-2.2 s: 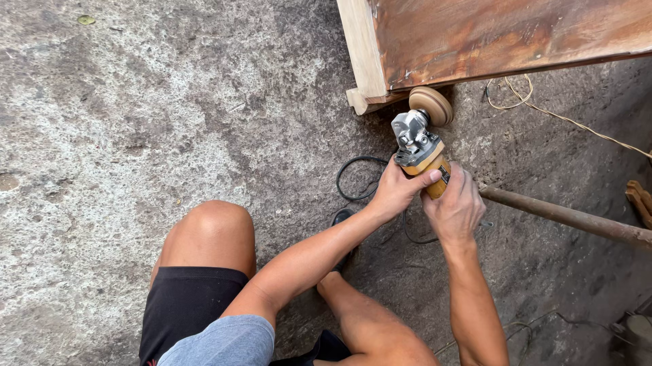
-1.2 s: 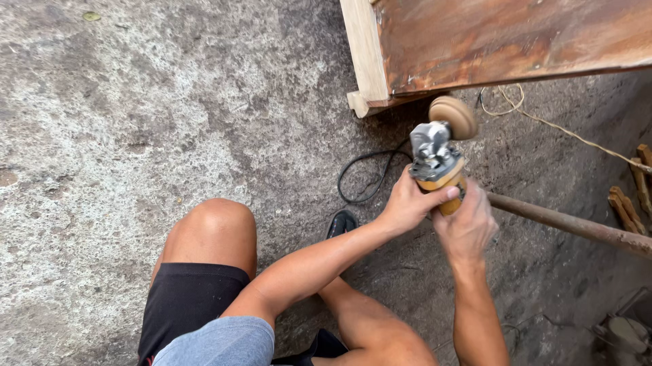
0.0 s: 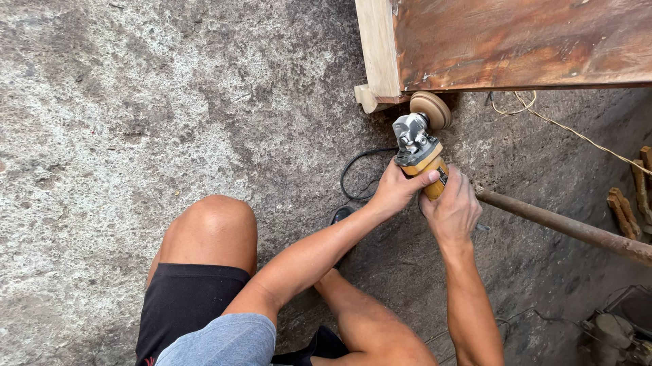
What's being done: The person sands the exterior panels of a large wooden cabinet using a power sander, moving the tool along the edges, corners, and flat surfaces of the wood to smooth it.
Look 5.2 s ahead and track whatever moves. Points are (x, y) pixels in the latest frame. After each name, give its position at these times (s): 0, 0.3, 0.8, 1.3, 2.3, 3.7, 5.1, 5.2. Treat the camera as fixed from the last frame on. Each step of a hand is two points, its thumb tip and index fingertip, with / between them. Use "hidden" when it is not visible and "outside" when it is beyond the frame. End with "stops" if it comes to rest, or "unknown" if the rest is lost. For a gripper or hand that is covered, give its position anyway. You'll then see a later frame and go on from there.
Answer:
yellow and gray power sander: (421, 150) (429, 153) (449, 159) (443, 159) (474, 163) (474, 166) (544, 303) (554, 337)
left hand: (436, 174)/(426, 158) (444, 177)/(433, 158) (465, 189)/(454, 168) (456, 189)/(450, 168) (488, 198)/(474, 169) (489, 202)/(474, 173) (456, 353)/(481, 305) outside/(454, 325)
right hand: (429, 186)/(451, 166) (435, 188)/(459, 168) (448, 194)/(478, 177) (445, 195)/(473, 175) (469, 201)/(506, 183) (472, 205)/(510, 186) (475, 310)/(522, 312) (472, 335)/(516, 333)

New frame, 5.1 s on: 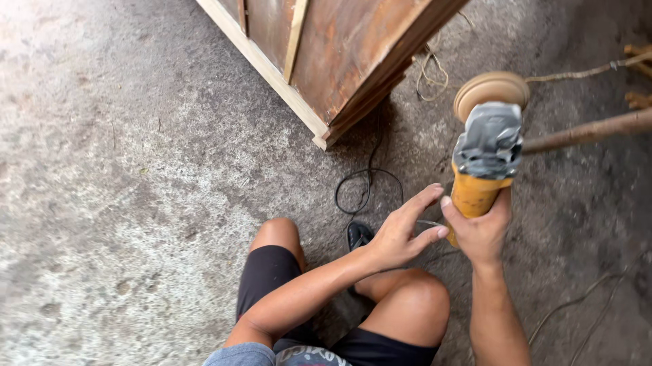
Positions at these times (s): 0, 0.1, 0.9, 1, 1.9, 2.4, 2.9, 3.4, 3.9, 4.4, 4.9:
yellow and gray power sander: (485, 161) (495, 175) (463, 230) (471, 216) (432, 83) (442, 61) (436, 57) (405, 79) (380, 94) (360, 110) (360, 115)
left hand: (444, 232)/(436, 188) (433, 262)/(430, 214) (371, 306)/(386, 268) (373, 299)/(382, 254) (413, 147)/(394, 81) (414, 126)/(399, 61) (411, 121)/(395, 57) (388, 135)/(372, 82) (369, 142)/(356, 97) (352, 151)/(344, 117) (353, 155)/(339, 112)
right hand: (446, 198)/(478, 177) (444, 211)/(472, 191) (405, 276)/(420, 241) (411, 262)/(425, 230) (374, 127)/(410, 108) (399, 103)/(419, 90) (387, 101)/(417, 84) (367, 116)/(392, 103) (350, 127)/(371, 115) (336, 139)/(356, 127) (342, 146)/(347, 138)

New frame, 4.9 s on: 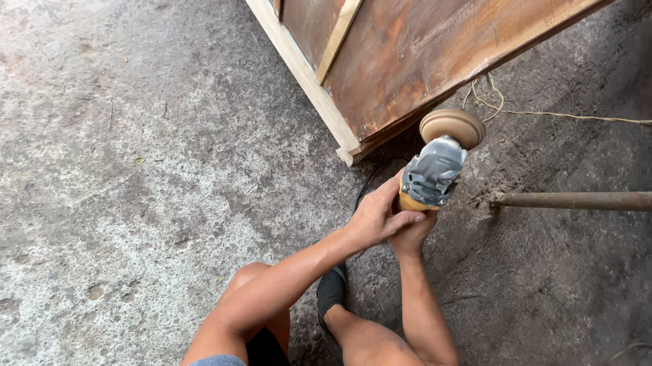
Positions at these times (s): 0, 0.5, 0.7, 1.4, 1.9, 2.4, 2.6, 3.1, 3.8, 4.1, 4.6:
yellow and gray power sander: (434, 171) (450, 157) (450, 155) (410, 169) (467, 224) outside outside outside outside outside outside
left hand: (423, 222)/(412, 165) (426, 210)/(420, 151) (427, 208)/(422, 153) (398, 211)/(391, 163) (453, 274)/(451, 212) (605, 265)/(618, 184) outside outside outside (624, 179)/outside outside
right hand: (404, 199)/(409, 187) (401, 185)/(426, 171) (400, 183)/(433, 172) (378, 192)/(404, 181) (416, 240)/(446, 225) (537, 210)/(583, 191) (575, 187)/(638, 162) (640, 139)/outside (635, 92)/outside (552, 123)/(563, 92) (632, 97)/outside

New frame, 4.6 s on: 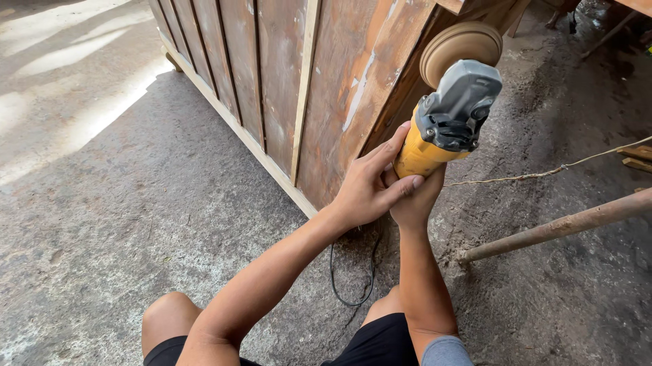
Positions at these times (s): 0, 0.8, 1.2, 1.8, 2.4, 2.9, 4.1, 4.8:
yellow and gray power sander: (449, 114) (415, 151) (390, 186) (401, 166) (374, 208) (389, 184) (355, 236) (352, 237)
left hand: (420, 183)/(405, 121) (394, 208)/(381, 157) (378, 231)/(365, 188) (380, 216)/(368, 169) (357, 241)/(348, 205) (363, 223)/(355, 182) (327, 265)/(326, 226) (320, 262)/(320, 223)
right hand: (386, 161)/(425, 138) (368, 190)/(396, 171) (357, 218)/(378, 199) (357, 199)/(381, 184) (350, 233)/(361, 218) (357, 213)/(371, 200) (352, 268)/(343, 253) (342, 265)/(334, 250)

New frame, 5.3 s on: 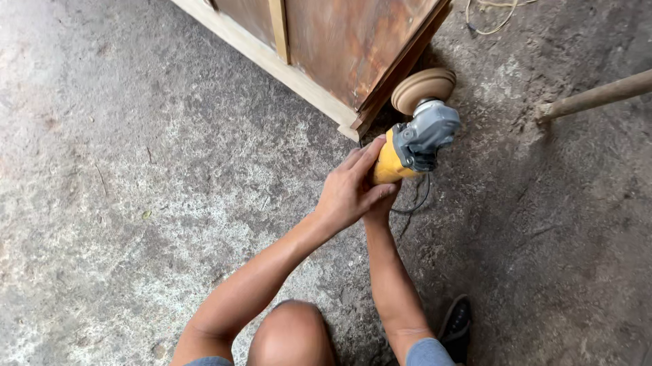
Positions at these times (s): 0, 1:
left hand: (394, 193)/(380, 138) (379, 181)/(365, 127)
right hand: (400, 167)/(382, 149) (384, 162)/(367, 142)

